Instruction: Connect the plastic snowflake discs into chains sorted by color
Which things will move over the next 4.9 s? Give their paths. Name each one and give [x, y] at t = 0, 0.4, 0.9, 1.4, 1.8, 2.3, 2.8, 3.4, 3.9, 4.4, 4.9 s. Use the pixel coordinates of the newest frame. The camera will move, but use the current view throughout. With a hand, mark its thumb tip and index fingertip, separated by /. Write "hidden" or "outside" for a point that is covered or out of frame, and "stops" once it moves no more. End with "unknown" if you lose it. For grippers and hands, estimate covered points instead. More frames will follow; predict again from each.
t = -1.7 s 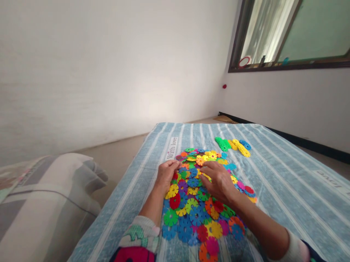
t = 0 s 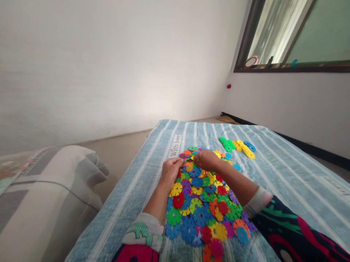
small orange snowflake disc: [196, 160] [194, 162] [219, 147] [234, 142] hidden hidden hidden [239, 146] stops
right hand: [199, 163]/[194, 164] [198, 163]/[193, 165] [220, 148]/[219, 148] [236, 146]/[232, 145] [236, 146]/[230, 145] [236, 145]/[232, 144] [235, 147]/[233, 146] [243, 157]/[241, 158] [249, 176]/[246, 181] stops

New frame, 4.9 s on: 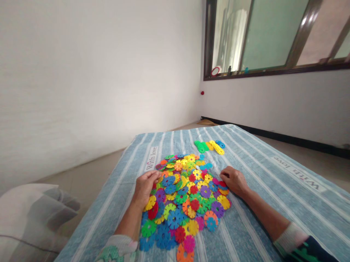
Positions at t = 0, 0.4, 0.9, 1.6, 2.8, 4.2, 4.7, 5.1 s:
blue snowflake disc: hidden hidden hidden hidden [191, 178] [222, 143] stops
right hand: [222, 175]/[221, 178] [223, 176]/[222, 179] [181, 190]/[182, 191] [188, 181]/[193, 189] [198, 178]/[193, 181] [226, 144]/[220, 144] [226, 147]/[222, 142] [225, 149]/[222, 143]

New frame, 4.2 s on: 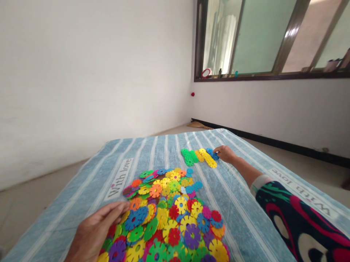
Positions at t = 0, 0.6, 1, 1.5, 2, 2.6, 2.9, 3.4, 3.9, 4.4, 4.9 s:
right hand: [219, 155]/[212, 154] [219, 158]/[215, 151] [218, 161]/[215, 153] [223, 163]/[219, 156] [226, 191]/[221, 190] [211, 224]/[205, 227] [211, 228]/[204, 219] [218, 224]/[218, 226] [216, 219]/[214, 219] [215, 218]/[215, 222] [215, 216]/[216, 225]

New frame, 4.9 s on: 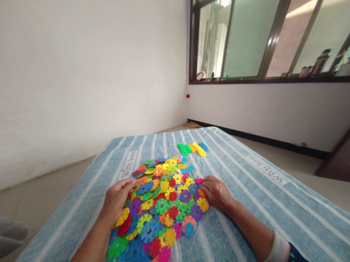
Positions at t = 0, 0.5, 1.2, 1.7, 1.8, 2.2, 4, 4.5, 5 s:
blue snowflake disc: [193, 188] [193, 188] [193, 188] [194, 191] [194, 191] [195, 193] [207, 151] stops
right hand: [201, 186]/[202, 193] [206, 179]/[204, 185] [196, 188]/[195, 187] [196, 196]/[193, 188] [196, 196]/[194, 188] [198, 193]/[197, 191] [208, 150]/[206, 151] stops

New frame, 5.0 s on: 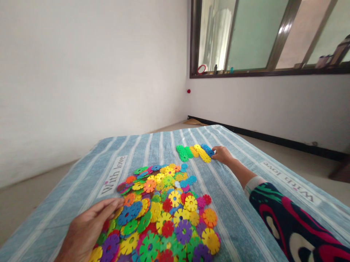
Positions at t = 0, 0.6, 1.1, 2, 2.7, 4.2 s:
left hand: [120, 201]/[122, 200] [122, 202]/[121, 200] [121, 203]/[123, 202] [122, 207]/[125, 206] stops
right hand: [213, 157]/[211, 152] [214, 157]/[212, 152] [210, 172]/[208, 173] outside outside outside

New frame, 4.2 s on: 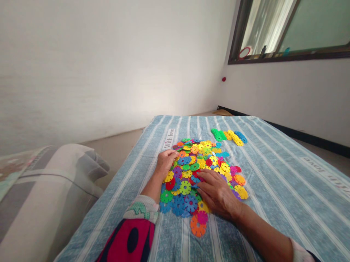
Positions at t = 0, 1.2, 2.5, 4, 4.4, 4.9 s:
blue snowflake disc: [190, 203] [193, 211] hidden [244, 138] [244, 139] [245, 142]
right hand: [199, 190]/[196, 191] [192, 220]/[190, 207] [195, 206]/[193, 210] [244, 141]/[242, 137] [246, 141]/[244, 136] [228, 156]/[225, 158]

